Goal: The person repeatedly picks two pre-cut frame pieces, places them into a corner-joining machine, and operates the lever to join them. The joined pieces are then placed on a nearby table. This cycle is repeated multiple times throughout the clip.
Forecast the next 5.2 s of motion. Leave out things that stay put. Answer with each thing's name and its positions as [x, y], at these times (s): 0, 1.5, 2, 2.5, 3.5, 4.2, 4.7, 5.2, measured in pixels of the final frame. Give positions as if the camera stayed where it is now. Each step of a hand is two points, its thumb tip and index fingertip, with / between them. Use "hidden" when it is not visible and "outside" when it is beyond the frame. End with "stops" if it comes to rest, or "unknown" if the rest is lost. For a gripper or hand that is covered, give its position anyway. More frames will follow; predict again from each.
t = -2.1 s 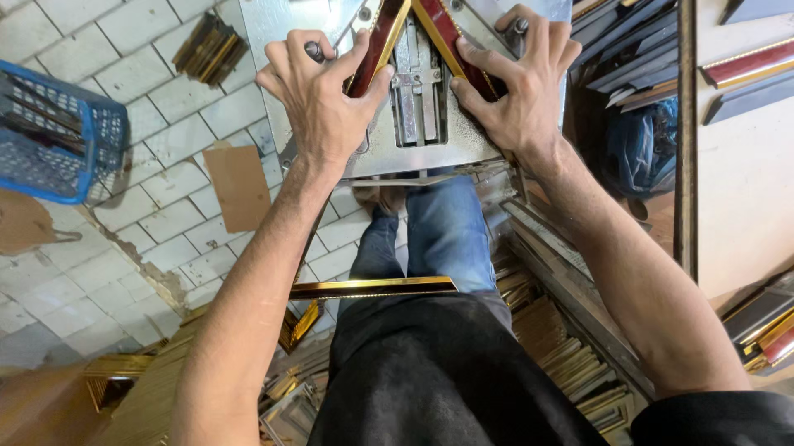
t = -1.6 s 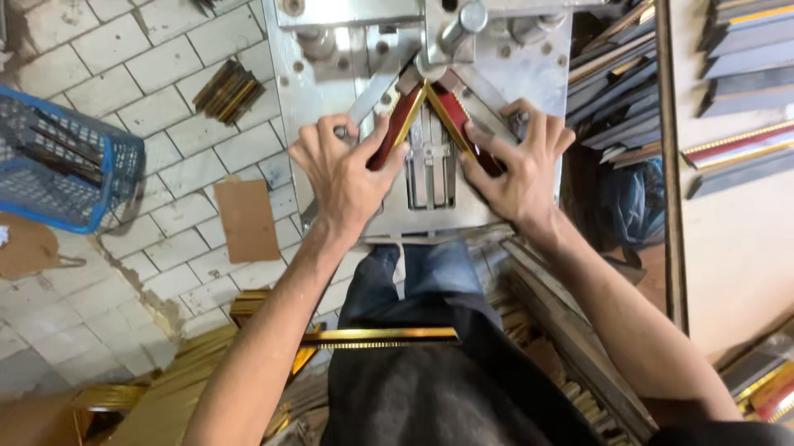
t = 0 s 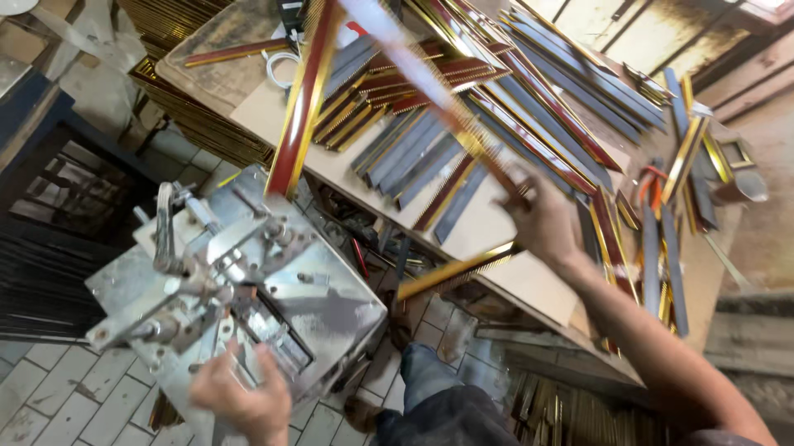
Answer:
three-sided red and gold frame: [434, 93] [431, 5] [436, 29] [441, 56] [420, 66] [449, 35] [466, 51] [426, 69]
row of short grey and red frame pieces: [419, 167] [419, 167] [419, 167] [419, 167] [419, 167] [419, 167] [419, 167] [406, 179]
left hand: [262, 354]/[229, 346] [282, 338]/[268, 336] [283, 359]/[272, 357] [324, 229]/[317, 219] [342, 109]/[320, 96] [345, 125]/[322, 111] [331, 149]/[313, 134] [344, 133]/[322, 119]
right hand: [496, 200]/[509, 168] [444, 28]/outside unknown

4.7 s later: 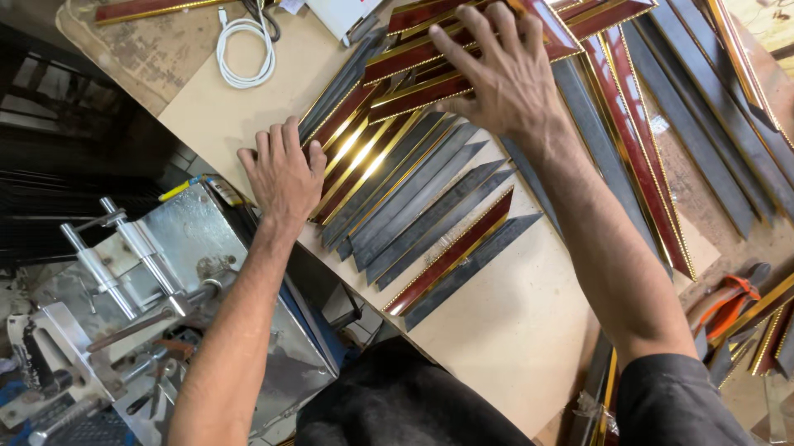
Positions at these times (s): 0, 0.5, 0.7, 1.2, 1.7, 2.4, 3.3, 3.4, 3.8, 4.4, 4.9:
three-sided red and gold frame: [546, 27] [465, 60] stops
short red and gold frame piece: hidden hidden hidden hidden [386, 155] [260, 222] [233, 342] [253, 368] [192, 390] [211, 345] [200, 356]
long red and gold frame piece: hidden hidden hidden hidden hidden hidden [707, 357] [678, 366] [346, 389] [323, 337] [291, 331]
row of short grey and red frame pieces: [416, 204] [407, 209] [396, 199] [409, 194] stops
left hand: [316, 143]/[294, 118] [328, 138]/[306, 99] [329, 137]/[306, 96] [333, 158]/[321, 128] [340, 205]/[337, 187] [271, 282]/[271, 276] [251, 387]/[253, 369] [251, 406]/[236, 383] [206, 430]/[178, 422] [228, 374]/[202, 364] [216, 368]/[190, 355]
right hand: [438, 116]/[437, 29] [387, 235]/[407, 185] [360, 204]/[377, 154] [410, 262]/[417, 232] [401, 282]/[407, 263] [726, 174]/[792, 154] [712, 329]/[717, 320] [670, 309]/[680, 293] [376, 411]/[348, 396] [329, 351]/[322, 333] [281, 338]/[270, 319]

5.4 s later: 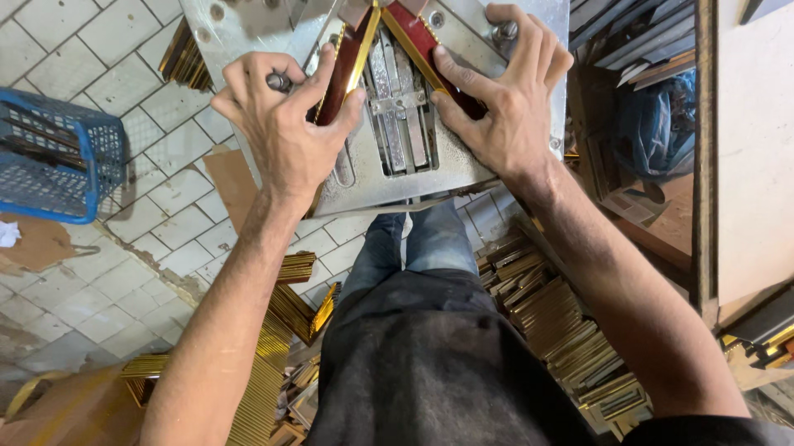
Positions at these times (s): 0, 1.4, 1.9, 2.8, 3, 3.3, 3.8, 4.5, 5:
short red and gold frame piece: [345, 74] [359, 80] [360, 82] [341, 119] [358, 161] hidden hidden outside outside
long red and gold frame piece: [465, 99] [476, 115] [478, 104] [512, 152] [503, 203] [552, 321] [760, 286] outside outside
left hand: [356, 104]/[333, 61] [369, 98]/[343, 57] [378, 106]/[351, 65] [333, 110]/[314, 74] [335, 148]/[314, 123] [407, 208]/[432, 186] unknown
right hand: [445, 108]/[445, 64] [444, 94]/[454, 52] [448, 108]/[451, 68] [478, 163]/[507, 108] [517, 231]/[540, 195] [548, 311]/[570, 295] outside outside outside

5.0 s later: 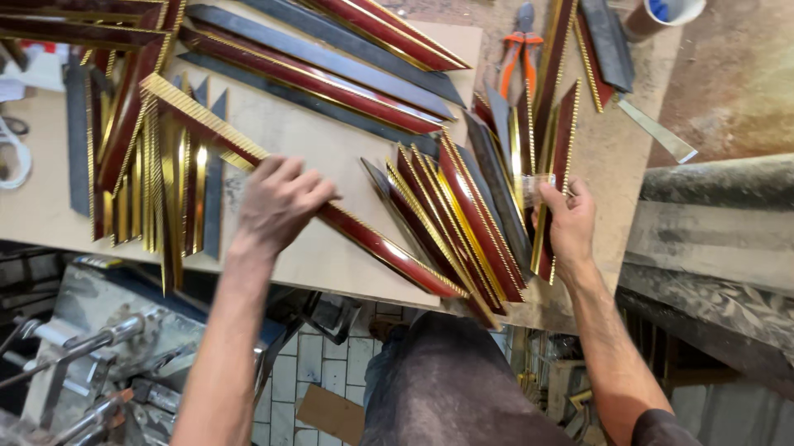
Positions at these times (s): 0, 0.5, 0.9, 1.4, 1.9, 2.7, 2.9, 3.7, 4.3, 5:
short red and gold frame piece: [164, 192] [218, 158] [218, 158] [218, 158] [202, 161] [9, 232] outside outside stops
long red and gold frame piece: [310, 198] [337, 168] [337, 168] [337, 168] [314, 179] [264, 234] outside outside outside outside
short red and gold frame piece: hidden hidden [513, 170] [530, 140] [588, 196] [524, 240] [436, 266] [219, 348] hidden hidden
taped bundle of frame pieces: [527, 186] [523, 188] [485, 161] [482, 151] [491, 163] stops
left hand: [331, 192]/[315, 192] [363, 195]/[395, 160] [545, 235]/[509, 196] [524, 242]/[508, 220] [399, 223]/[392, 205] [138, 163]/[117, 174] outside [216, 437]/[183, 442] [196, 421]/[170, 422] [178, 419]/[179, 427]
right hand: [544, 186]/[545, 184] [542, 195]/[552, 179] [552, 208]/[531, 172] [543, 172]/[532, 157] [578, 194]/[556, 193] [561, 187]/[545, 189] [469, 224]/[452, 181] [258, 346]/[235, 336] unknown

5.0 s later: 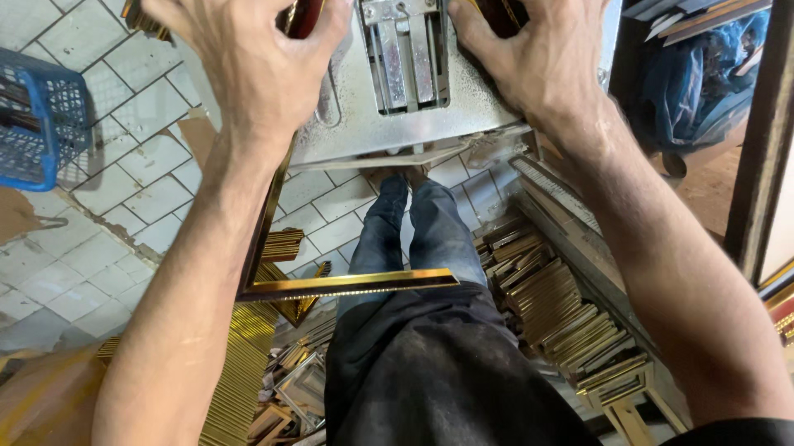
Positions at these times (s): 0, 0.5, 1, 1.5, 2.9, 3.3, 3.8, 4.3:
short red and gold frame piece: [350, 285] [352, 285] [340, 291] [348, 284] outside outside outside outside
long red and gold frame piece: [283, 155] [295, 36] [312, 5] outside hidden hidden hidden hidden
short red and gold frame piece: hidden [521, 79] outside outside hidden hidden hidden hidden
left hand: [333, 4]/[311, 17] outside [361, 28]/outside [360, 13]/outside [395, 38]/outside [327, 35]/[297, 10] outside [396, 26]/outside

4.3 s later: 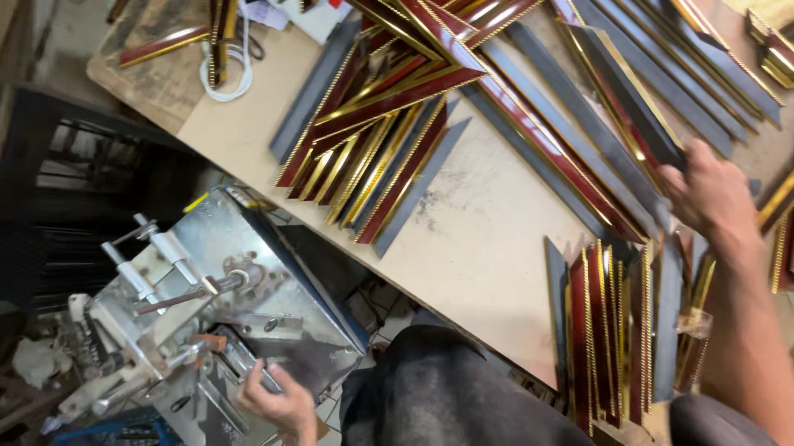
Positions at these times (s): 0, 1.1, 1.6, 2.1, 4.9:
long red and gold frame piece: [633, 99] [624, 220] [652, 200] [486, 237] [298, 349]
short red and gold frame piece: [316, 124] [315, 112] [217, 128] [202, 318] [233, 387]
left hand: [276, 359]/[262, 355] [296, 160]/[272, 141] [236, 207]/[228, 207] [262, 394]/[262, 370] [250, 364]/[240, 377]
right hand: [661, 167]/[685, 160] [606, 253]/[611, 252] [615, 251]/[622, 246] [500, 257]/[494, 234] [303, 337]/[307, 326]

